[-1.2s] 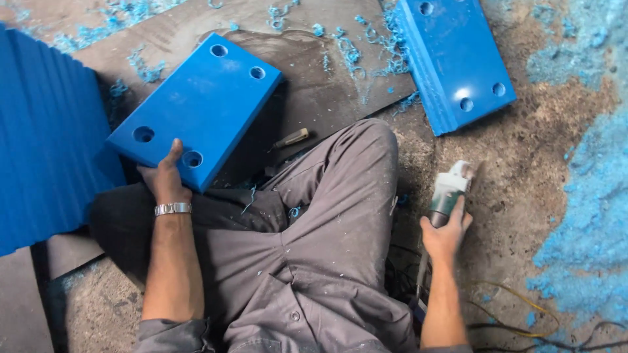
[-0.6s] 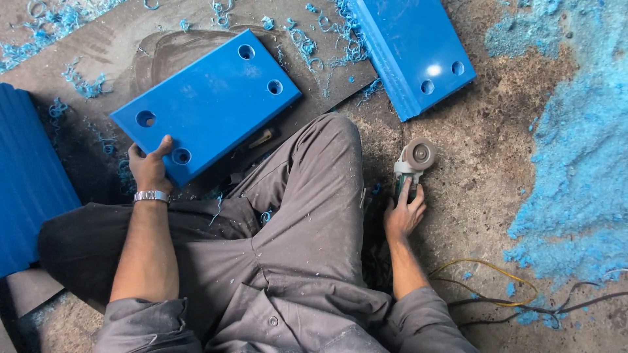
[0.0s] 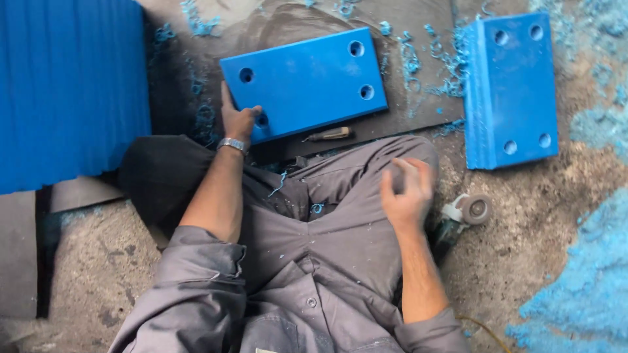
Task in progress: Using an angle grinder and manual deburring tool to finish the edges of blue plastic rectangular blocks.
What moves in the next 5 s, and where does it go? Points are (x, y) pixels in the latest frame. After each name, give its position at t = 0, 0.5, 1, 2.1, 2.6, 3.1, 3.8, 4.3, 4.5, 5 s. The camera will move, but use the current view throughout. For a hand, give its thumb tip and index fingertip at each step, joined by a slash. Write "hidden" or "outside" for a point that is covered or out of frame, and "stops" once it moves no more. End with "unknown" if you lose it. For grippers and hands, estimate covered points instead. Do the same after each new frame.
blue plastic block with four holes: (304, 84) (321, 81) (315, 75) (312, 68) (313, 66) (313, 68) (315, 67) (312, 66) (313, 65) (330, 79)
small manual deburring tool: (331, 134) (312, 111) (292, 86) hidden (291, 78) (275, 98) (276, 96) (276, 95) (301, 83) (396, 89)
left hand: (258, 110)/(222, 80) (272, 106)/(245, 70) (290, 114)/(247, 77) (295, 122)/(244, 83) (296, 120)/(248, 81) (294, 123)/(257, 79) (297, 121)/(259, 79) (293, 122)/(256, 79) (294, 121)/(255, 78) (279, 106)/(272, 100)
right hand: (386, 172)/(395, 161) (319, 148)/(320, 146) (291, 91)/(292, 79) (260, 63)/(262, 58) (287, 86)/(297, 79) (278, 92)/(280, 91) (287, 114)/(295, 112) (278, 91)/(285, 86) (292, 97)/(307, 90) (389, 94)/(405, 97)

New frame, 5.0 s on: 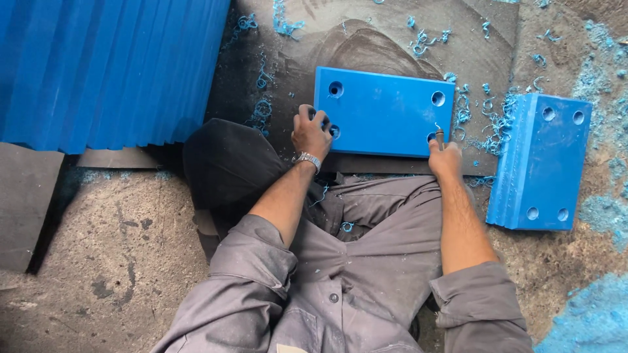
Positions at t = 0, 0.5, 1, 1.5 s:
blue plastic block with four holes: (384, 112) (382, 122) (351, 120) (340, 124)
small manual deburring tool: (439, 136) (441, 141) (422, 150) hidden
left hand: (329, 125)/(324, 117) (325, 145)/(308, 126) (331, 152)/(303, 121) (351, 172)/(357, 137)
right hand: (432, 140)/(444, 146) (435, 147)/(443, 154) (418, 154)/(424, 143) (396, 150)/(397, 150)

